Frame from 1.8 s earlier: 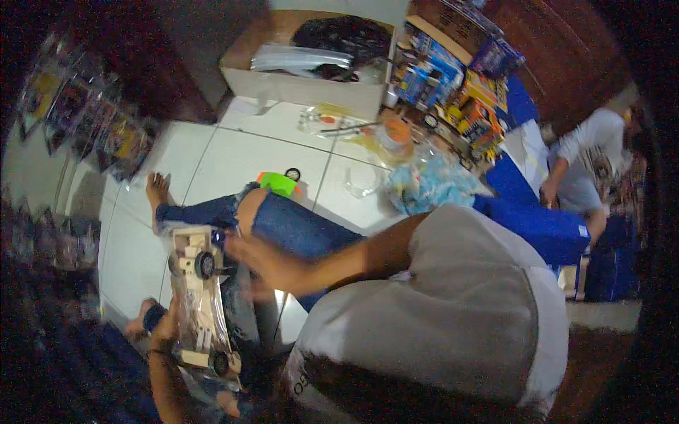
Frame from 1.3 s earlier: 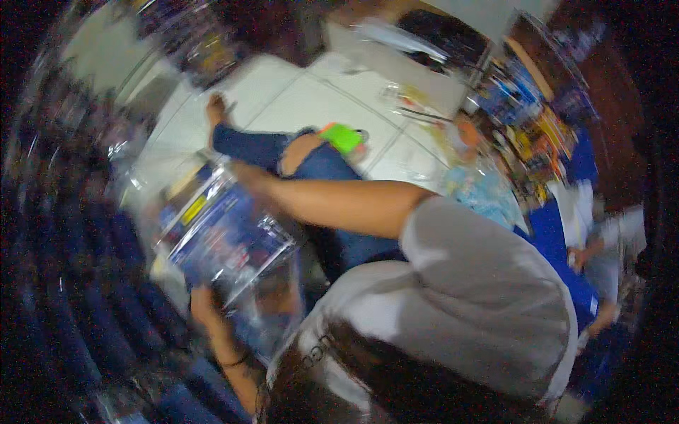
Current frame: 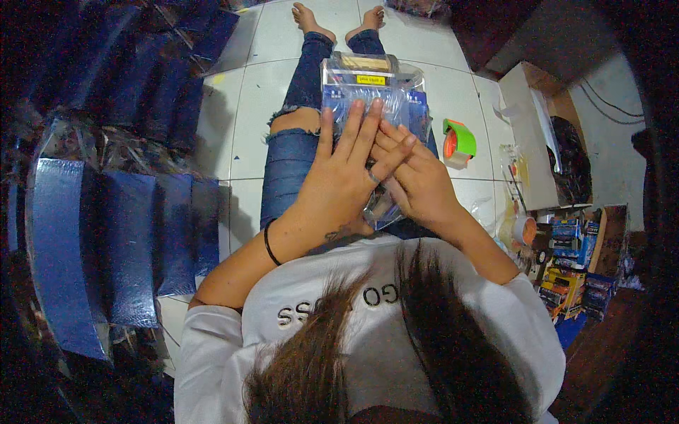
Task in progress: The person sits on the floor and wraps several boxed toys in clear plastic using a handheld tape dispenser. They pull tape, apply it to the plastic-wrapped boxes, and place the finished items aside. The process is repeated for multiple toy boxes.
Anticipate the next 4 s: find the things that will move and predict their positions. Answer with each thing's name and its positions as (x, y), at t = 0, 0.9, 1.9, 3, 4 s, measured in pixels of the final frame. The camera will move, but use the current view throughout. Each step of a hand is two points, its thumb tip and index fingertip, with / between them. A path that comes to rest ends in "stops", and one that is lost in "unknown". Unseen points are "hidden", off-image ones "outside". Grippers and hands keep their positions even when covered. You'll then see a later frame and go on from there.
green and orange tape dispenser: (458, 141) (299, 90) hidden hidden hidden
plastic-wrapped blue toy truck: (375, 132) (387, 150) (348, 119) (358, 106) (350, 122)
left hand: (367, 215)/(407, 139) (370, 211)/(378, 121) (349, 213)/(355, 134) (330, 116)/(314, 80) (345, 175)/(378, 72)
right hand: (385, 168)/(370, 142) (318, 110)/(300, 78) (467, 135)/(445, 124) (411, 43)/(375, 49) (372, 194)/(371, 117)

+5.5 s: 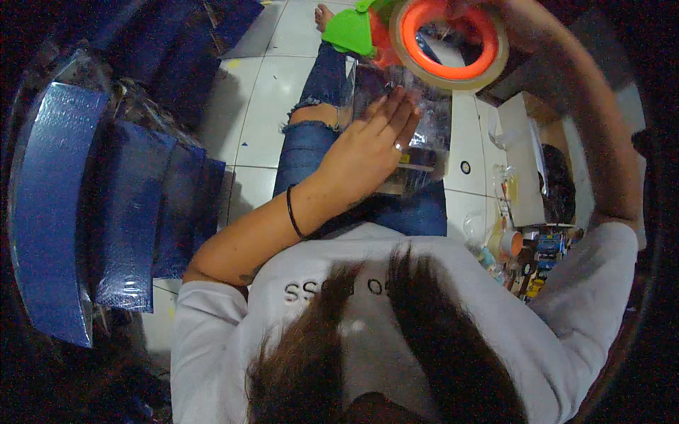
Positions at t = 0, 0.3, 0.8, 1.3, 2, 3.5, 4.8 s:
green and orange tape dispenser: (424, 38) (402, 61) (410, 54) (412, 56) (412, 61) (406, 50) (440, 104)
plastic-wrapped blue toy truck: (405, 127) (405, 141) (407, 130) stops
left hand: (395, 149)/(417, 112) (390, 163)/(408, 121) (350, 29)/(377, 7) (395, 15)/outside (382, 27)/(386, 9) (354, 40)/(348, 15) (378, 90)/(376, 78)
right hand: (439, 14)/(417, 14) (449, 56)/(418, 48) (454, 57)/(420, 49) (443, 51)/(409, 45) (440, 52)/(411, 46) (438, 47)/(409, 40) (481, 110)/(437, 74)

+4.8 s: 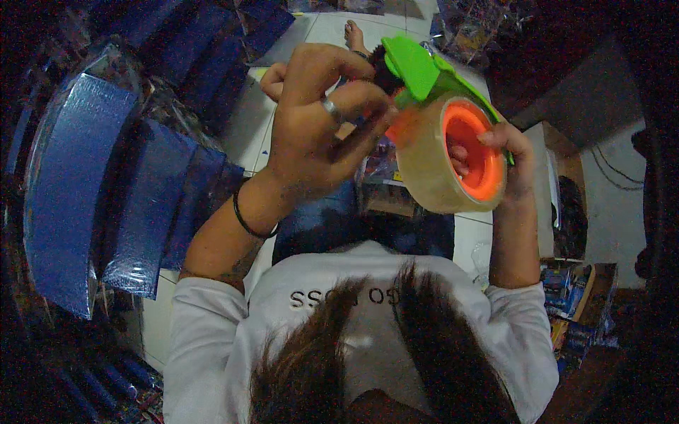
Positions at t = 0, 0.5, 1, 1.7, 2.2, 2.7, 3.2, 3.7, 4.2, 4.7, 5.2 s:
green and orange tape dispenser: (443, 129) (447, 174) (447, 178) (455, 171) (451, 172) (463, 157) (465, 166) (466, 167) (470, 169) stops
scrap of clear tape: hidden hidden hidden hidden hidden (344, 77) (285, 59) hidden hidden hidden hidden
left hand: (378, 113)/(374, 101) (349, 114)/(353, 108) (385, 153)/(369, 139) (395, 141)/(426, 134) (371, 139)/(391, 123) (340, 82)/(342, 65) (288, 78)/(291, 93) (279, 110)/(279, 115) (272, 128)/(269, 120) (265, 133)/(256, 120) (251, 124)/(246, 116)
right hand: (483, 137)/(443, 98) (489, 169)/(452, 156) (484, 176)/(446, 165) (490, 170)/(452, 163) (485, 170)/(451, 156) (496, 161)/(472, 151) (504, 173)/(470, 159) (506, 174)/(480, 160) (507, 180)/(486, 169) (511, 186)/(481, 170) (506, 181)/(478, 164)

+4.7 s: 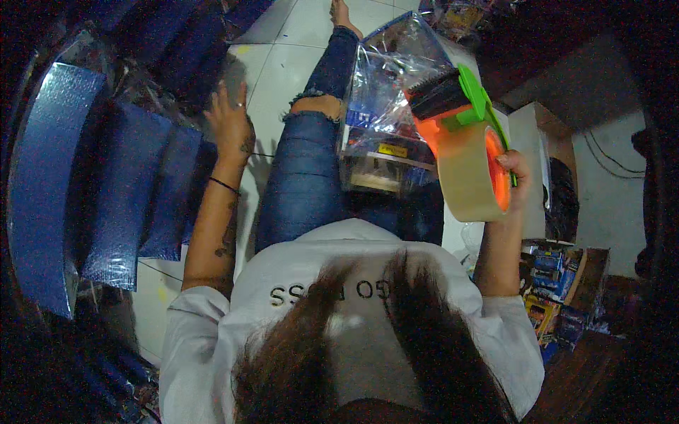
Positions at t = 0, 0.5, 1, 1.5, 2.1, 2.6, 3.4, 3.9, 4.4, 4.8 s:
green and orange tape dispenser: (465, 144) (460, 141) (461, 141) (458, 146) (455, 158) (472, 173) (460, 208) (508, 162) (499, 140) (505, 54)
plastic-wrapped blue toy truck: (386, 110) (386, 110) (386, 110) (386, 110) (386, 110) (386, 110) (386, 110) (386, 110) (386, 110) (405, 92)
left hand: (246, 102)/(237, 90) (232, 94)/(227, 87) (232, 93)/(234, 113) (252, 104)/(255, 104) (368, 116)/(364, 77) (349, 85)/(368, 111) (378, 143)/(376, 169) (244, 82)/(256, 76) (372, 67)/outside (398, 148)/(421, 92)
right hand: (508, 156)/(475, 138) (502, 150)/(472, 132) (504, 154)/(478, 136) (503, 156)/(472, 135) (499, 169)/(465, 136) (513, 193)/(500, 132) (509, 260)/(523, 213) (525, 179)/(523, 153) (512, 160)/(515, 133) (527, 89)/(532, 43)

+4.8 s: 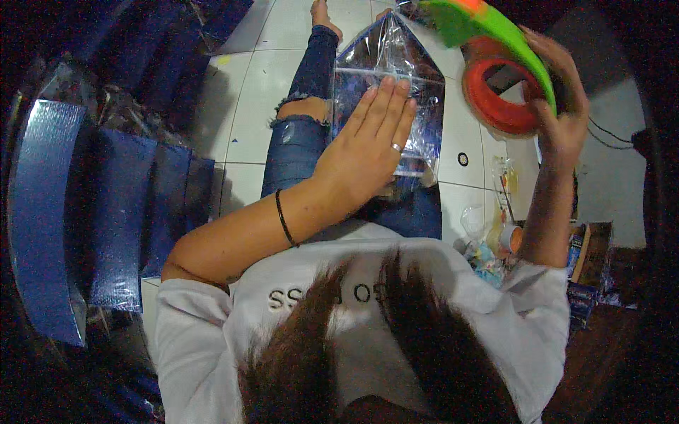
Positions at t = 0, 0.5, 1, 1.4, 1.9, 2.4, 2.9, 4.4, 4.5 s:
green and orange tape dispenser: (496, 66) (337, 65) (514, 137) (446, 158) (449, 156) stops
plastic-wrapped blue toy truck: (389, 108) (401, 116) (386, 111) (363, 118) (389, 90) (354, 140) (302, 113) (292, 115) (292, 115)
left hand: (387, 161)/(407, 103) (391, 151)/(409, 105) (383, 158)/(399, 115) (359, 176)/(376, 142) (470, 182)/(465, 138) (340, 67)/(304, 27) (369, 181)/(381, 137) (276, 91)/(271, 90) (274, 87)/(270, 87)
right hand: (521, 94)/(524, 43) (313, 96)/(261, 73) (535, 171)/(514, 136) (456, 162)/(448, 149) (451, 126)/(460, 106) (390, 89)/(368, 99) (312, 52)/(313, 70) (290, 59)/(297, 59) (290, 56)/(297, 56)

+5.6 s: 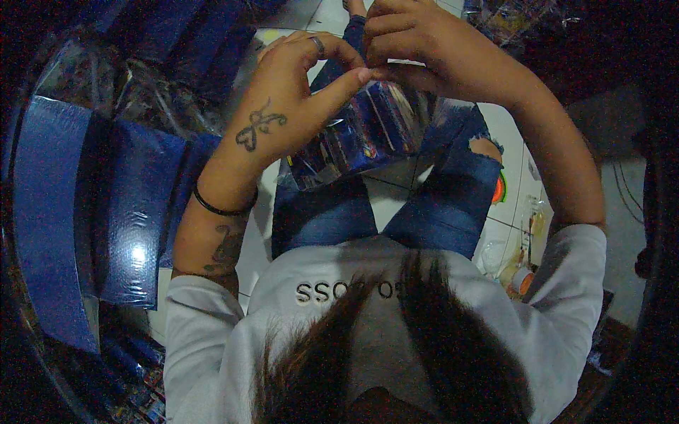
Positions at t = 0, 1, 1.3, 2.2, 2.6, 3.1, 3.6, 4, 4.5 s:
narrow strip of clear tape: (373, 72) (349, 86) (365, 74) (336, 104) (365, 94) (380, 91) (372, 100) (371, 100) (392, 99)
left hand: (365, 75)/(349, 62) (339, 92)/(324, 78) (360, 76)/(351, 71) (321, 108)/(308, 93) (361, 88)/(358, 87) (348, 112)/(343, 102) (361, 111)/(356, 95) (361, 107)/(356, 94) (357, 118)/(352, 109)
right hand: (388, 83)/(376, 68) (384, 88)/(380, 74) (378, 87)/(376, 67) (390, 99)/(379, 89) (381, 93)/(382, 83) (405, 98)/(398, 78) (393, 108)/(388, 94) (395, 105)/(389, 95) (423, 100)/(418, 84)

